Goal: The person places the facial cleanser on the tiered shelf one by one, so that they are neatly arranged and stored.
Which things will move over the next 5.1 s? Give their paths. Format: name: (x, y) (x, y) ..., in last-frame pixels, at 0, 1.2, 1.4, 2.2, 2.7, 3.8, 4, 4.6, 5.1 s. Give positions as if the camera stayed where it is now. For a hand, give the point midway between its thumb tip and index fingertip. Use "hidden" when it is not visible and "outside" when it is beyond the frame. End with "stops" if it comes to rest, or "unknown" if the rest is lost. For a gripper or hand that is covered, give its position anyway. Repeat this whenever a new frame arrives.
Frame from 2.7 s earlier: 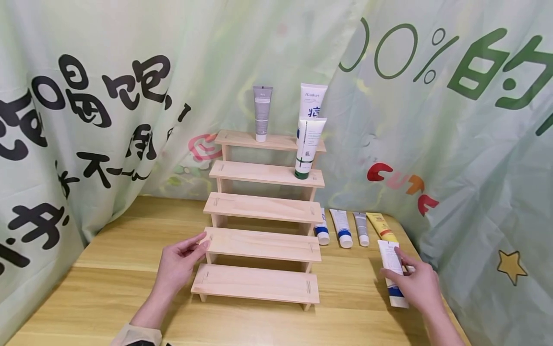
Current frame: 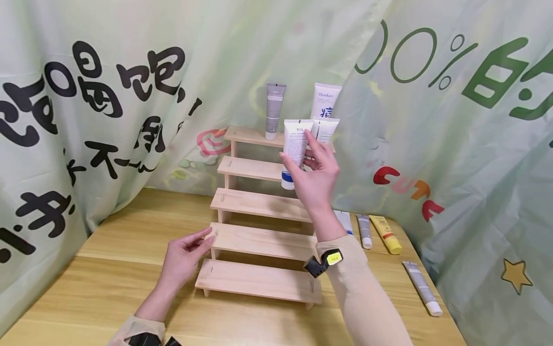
white tube with blue band and small print: (295, 153) (268, 142) stops
right hand: (297, 142) (270, 133) (269, 134) (285, 139) (324, 162) (404, 234) (414, 246) (421, 270) (421, 270)

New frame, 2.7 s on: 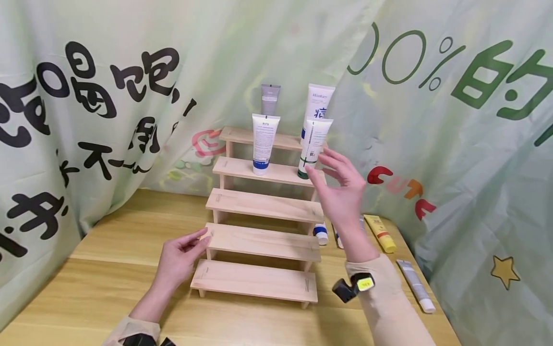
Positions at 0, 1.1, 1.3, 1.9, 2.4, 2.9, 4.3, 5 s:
gray tube with white cap: (416, 285) (416, 285) (416, 285) (415, 280) (411, 273) (406, 263) (353, 199) (327, 186)
right hand: (317, 162) (397, 232) (407, 244) (414, 268) (414, 268) (407, 250) (358, 189) (333, 176)

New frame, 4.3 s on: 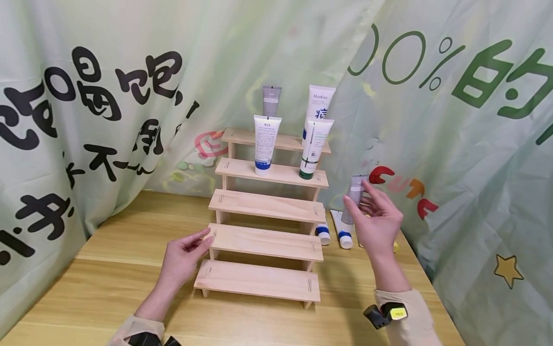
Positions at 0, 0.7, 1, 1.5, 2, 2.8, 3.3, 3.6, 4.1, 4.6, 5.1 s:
gray tube with white cap: (353, 198) (328, 186) (320, 184) (310, 186) stops
right hand: (359, 189) (334, 176) (327, 174) (315, 177) (312, 180) (322, 183) (351, 187) (353, 195) (339, 208) (328, 216) (321, 219)

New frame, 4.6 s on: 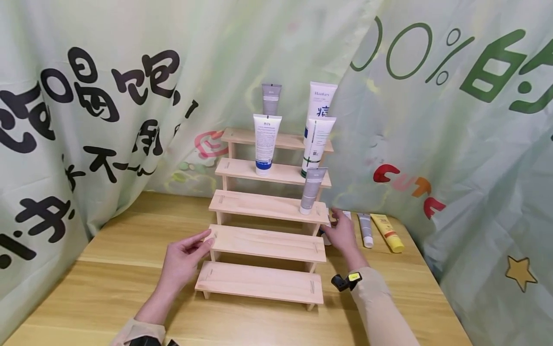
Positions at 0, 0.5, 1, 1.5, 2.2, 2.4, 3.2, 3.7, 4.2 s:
white Hanboli tube with large blue character: (327, 231) (326, 228) (328, 217) (343, 209) (359, 194) (361, 184) (330, 168) (296, 165) (272, 170)
right hand: (332, 216) (324, 219) (330, 217) (347, 206) (362, 191) (364, 185) (334, 168) (301, 164) (275, 170)

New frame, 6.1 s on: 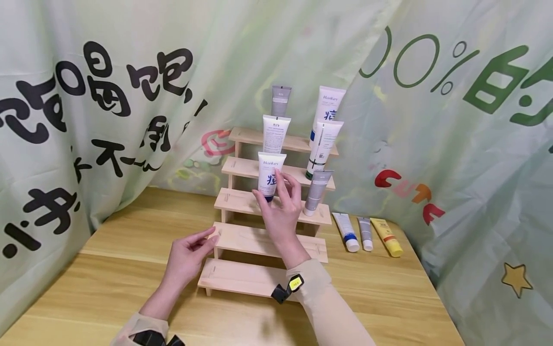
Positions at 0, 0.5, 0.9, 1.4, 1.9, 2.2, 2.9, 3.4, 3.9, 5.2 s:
white tube with blue band and small print: (347, 232) (347, 232) (347, 232) (347, 232) (347, 232) (347, 232) (347, 229) (347, 231) (354, 218) (355, 205)
right hand: (269, 181) (280, 190) (305, 196) (343, 208) (355, 212) (355, 217) (351, 224) (349, 224) (358, 212) (359, 202)

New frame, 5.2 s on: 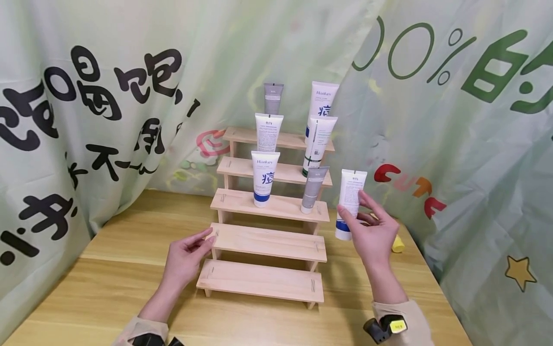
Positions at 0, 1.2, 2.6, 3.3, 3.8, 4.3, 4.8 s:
white tube with blue band and small print: (349, 203) (316, 218) (310, 226) stops
right hand: (356, 199) (323, 218) (316, 228) (332, 228) (360, 227) (372, 225) (371, 227)

